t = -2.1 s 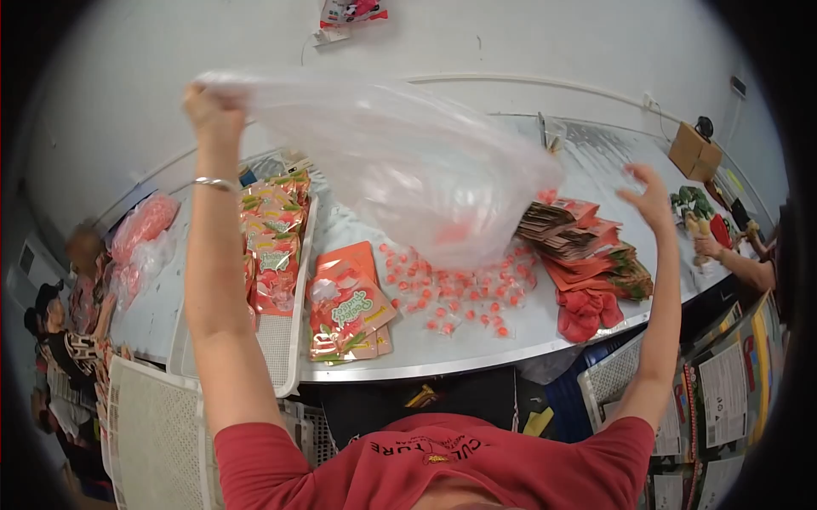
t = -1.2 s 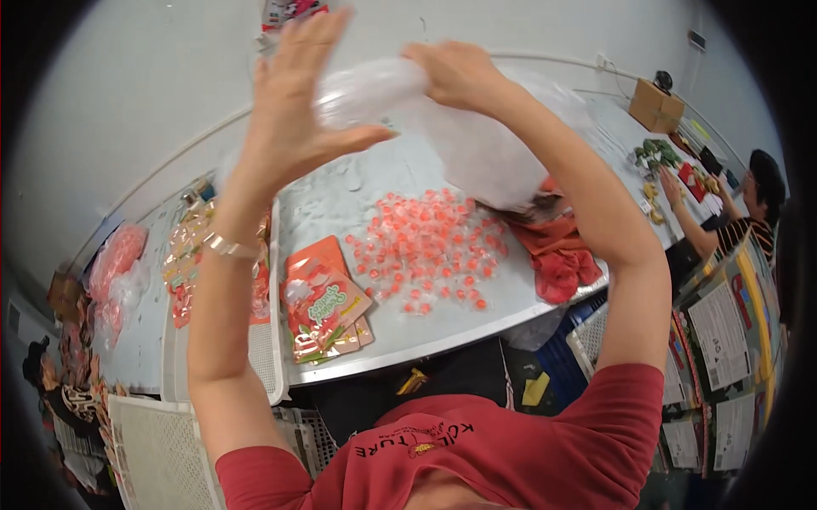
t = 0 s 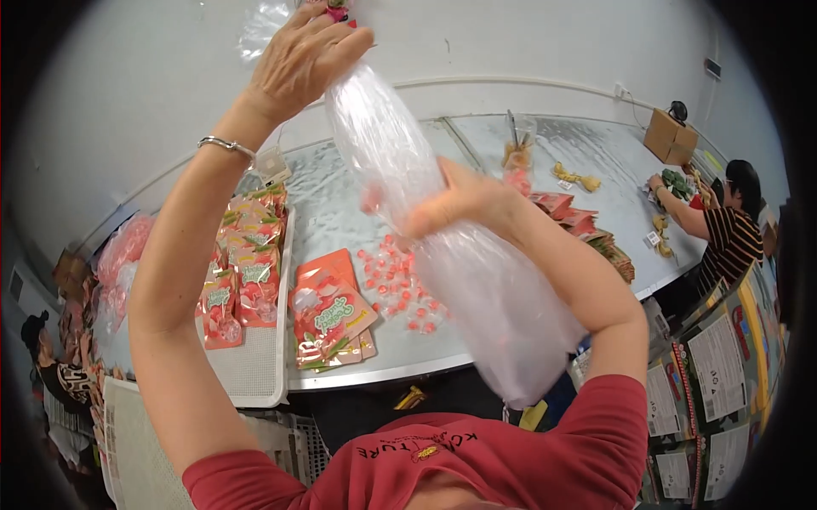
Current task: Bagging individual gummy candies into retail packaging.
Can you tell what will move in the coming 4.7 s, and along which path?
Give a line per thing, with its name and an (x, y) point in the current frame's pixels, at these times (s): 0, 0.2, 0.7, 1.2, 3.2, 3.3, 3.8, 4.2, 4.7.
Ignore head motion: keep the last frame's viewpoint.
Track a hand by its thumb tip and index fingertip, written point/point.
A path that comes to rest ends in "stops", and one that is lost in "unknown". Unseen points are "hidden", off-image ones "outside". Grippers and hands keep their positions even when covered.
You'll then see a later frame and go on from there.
large clear plastic bag: (428, 210) (434, 224) (413, 171) (404, 186) (400, 262) (395, 263) (408, 239) (387, 256) (400, 257)
left hand: (357, 51)/(358, 43) (304, 115)/(306, 107) (342, 108)/(360, 89) (374, 174)/(421, 145) (414, 248)/(417, 247) (411, 248)/(414, 245) (392, 252)/(395, 241) (394, 225)/(398, 224) (420, 236)/(412, 217)
right hand: (418, 233)/(368, 195) (482, 277)/(458, 245) (491, 200)/(488, 172) (407, 231)/(397, 225) (416, 238)/(412, 229) (415, 236)/(412, 231) (457, 210)/(454, 202) (416, 245)/(414, 227) (423, 226)/(420, 218)

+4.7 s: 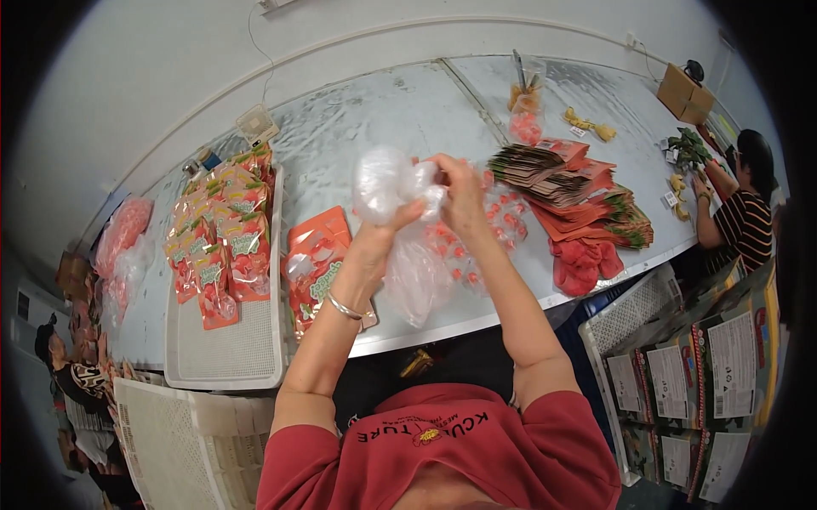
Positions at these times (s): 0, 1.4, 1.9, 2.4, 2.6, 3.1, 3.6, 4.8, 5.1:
large clear plastic bag: (402, 210) (468, 230) (446, 65) stops
red printed candy pouch: (314, 274) (314, 274) (314, 274) (314, 274) (314, 274) (353, 244) (322, 264) (285, 262) (318, 253)
pile of wrapped pink gummies: (462, 227) (462, 227) (462, 227) (439, 210) (434, 201) (439, 204) (427, 204) stops
left hand: (419, 198)/(410, 173) (425, 253)/(403, 189) (354, 287)/(339, 261) (462, 277)/(453, 236) (452, 269)/(441, 222) (363, 283)/(347, 255) (348, 308)/(344, 295) (330, 260)/(330, 268) (322, 250)/(323, 238)
right hand: (424, 182)/(420, 172) (477, 202)/(485, 208) (467, 87)/(479, 71) (462, 251)/(478, 216) (464, 223)/(476, 194) (530, 178)/(525, 166) (457, 259)/(461, 224) (355, 278)/(349, 274) (359, 281)/(351, 271)

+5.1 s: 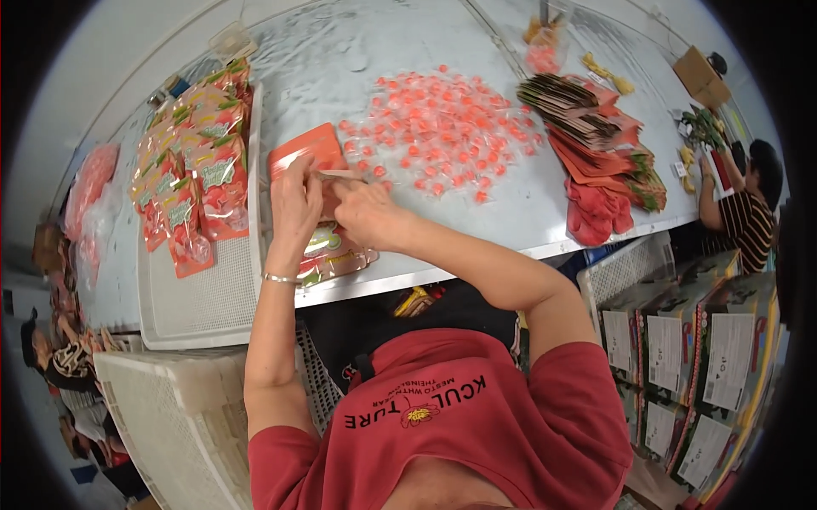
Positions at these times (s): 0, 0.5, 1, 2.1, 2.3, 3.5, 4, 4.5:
red printed candy pouch: (332, 181) (353, 192) (310, 205) (302, 225) (295, 228) (430, 177) (426, 165) (247, 162)
left hand: (313, 174)/(314, 160) (337, 187)/(332, 190) (288, 192)/(296, 206) (268, 208)/(277, 224) (264, 210)/(274, 226) (409, 132)/(408, 149) (406, 115)/(410, 133) (211, 133)/(231, 132)
right hand: (355, 210)/(346, 199) (398, 172)/(402, 157) (464, 187)/(462, 179) (450, 190)/(447, 182) (453, 169)/(451, 159) (432, 126)/(438, 132) (434, 165)/(423, 143) (361, 107)/(347, 95)

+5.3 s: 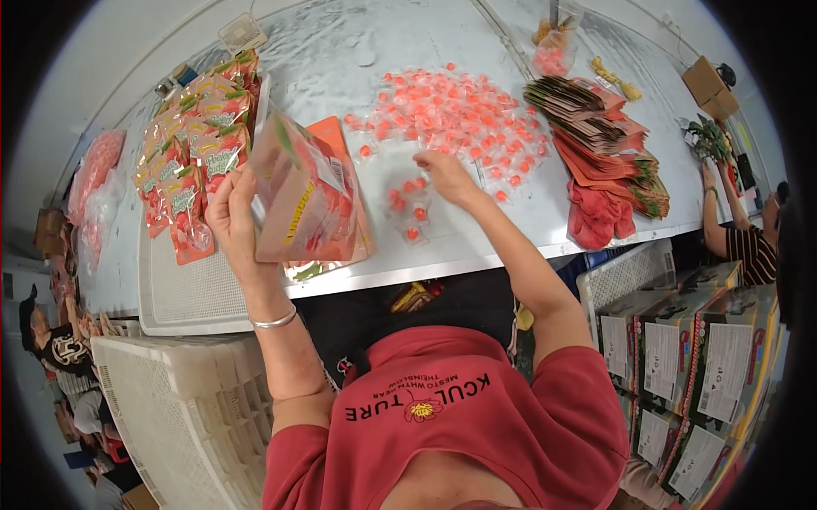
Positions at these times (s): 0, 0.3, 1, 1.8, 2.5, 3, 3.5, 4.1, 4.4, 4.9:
red printed candy pouch: (304, 194) (301, 192) (411, 185) (351, 152) (320, 196) (317, 206) (320, 198) (376, 188) (352, 186) (271, 222)
left hand: (242, 172)/(257, 176) (243, 170)/(258, 172) (385, 126)/(384, 143) (306, 116)/(320, 132) (271, 167)/(281, 183) (270, 172)/(278, 197) (270, 167)/(277, 193) (340, 146)/(347, 166) (306, 147)/(319, 155) (197, 215)/(208, 203)
right hand: (426, 167)/(418, 156) (395, 213)/(388, 187) (410, 78)/(402, 72) (453, 119)/(436, 116) (473, 171)/(464, 160) (461, 145)/(447, 139) (448, 171)/(445, 158) (449, 134)/(450, 127) (429, 199)/(433, 175) (474, 191)/(468, 180)

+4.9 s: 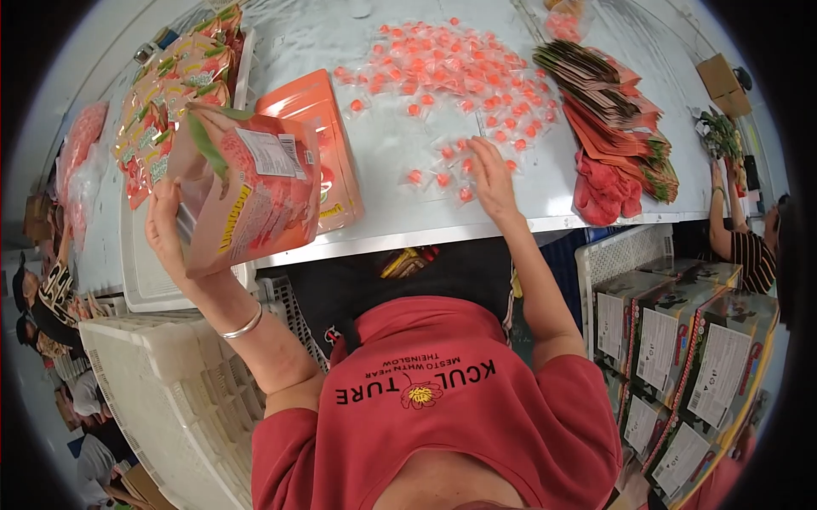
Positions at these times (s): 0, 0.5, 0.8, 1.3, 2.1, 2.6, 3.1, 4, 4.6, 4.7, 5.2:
red printed candy pouch: (246, 189) (241, 200) (282, 167) (408, 161) (397, 136) (408, 154) (397, 158) (380, 168) (177, 146) (145, 165) (193, 148)
left hand: (165, 188)/(177, 174) (164, 202)/(176, 185) (207, 152)/(222, 145) (381, 88)/(396, 103) (375, 95)/(389, 113) (401, 65)/(416, 84) (376, 86)/(405, 103) (372, 127)/(379, 123) (138, 197)/(113, 197) (149, 197)/(112, 217) (229, 168)/(179, 165)
right hand: (475, 154)/(469, 142) (427, 172)/(435, 139) (416, 158)/(417, 145) (394, 79)/(392, 66) (403, 165)/(410, 130) (447, 166)/(450, 147) (463, 133)/(463, 114) (403, 131)/(410, 122) (213, 79)/(215, 81) (184, 94)/(183, 92) (325, 98)/(333, 68)

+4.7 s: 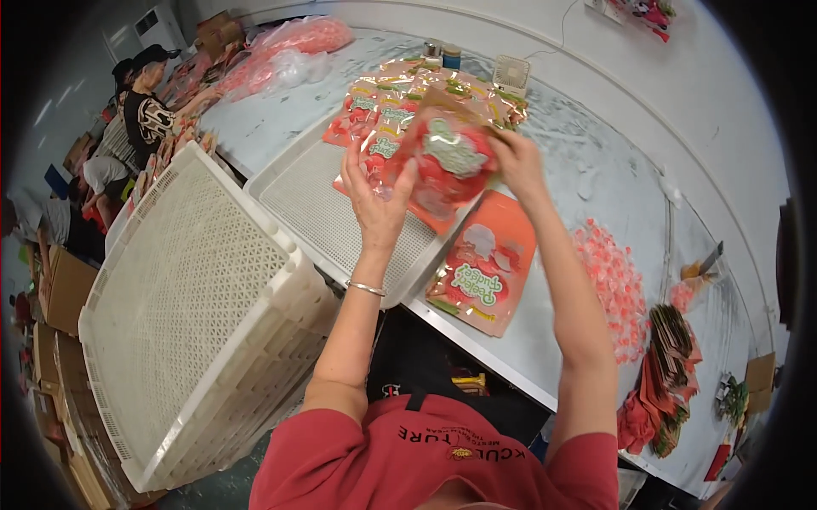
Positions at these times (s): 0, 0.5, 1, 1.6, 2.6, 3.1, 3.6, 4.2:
red printed candy pouch: (447, 153) (434, 165) (439, 183) stops
red printed candy pouch: (480, 270) (480, 270) (489, 267) (507, 256) (520, 286) (536, 280) (527, 284) (548, 280)
left hand: (426, 174)/(372, 138) (433, 205)/(404, 159) (460, 314)/(479, 294) (502, 284)/(494, 280) (527, 262)/(513, 263) (537, 262)/(524, 264) (542, 254)/(522, 263) (563, 245)/(544, 256)
right hand: (496, 143)/(492, 138) (536, 236)/(557, 223) (563, 306)/(575, 292) (545, 305)/(559, 288) (560, 309)/(567, 300) (572, 297)/(571, 281) (573, 304)/(563, 296) (546, 317)/(551, 314)

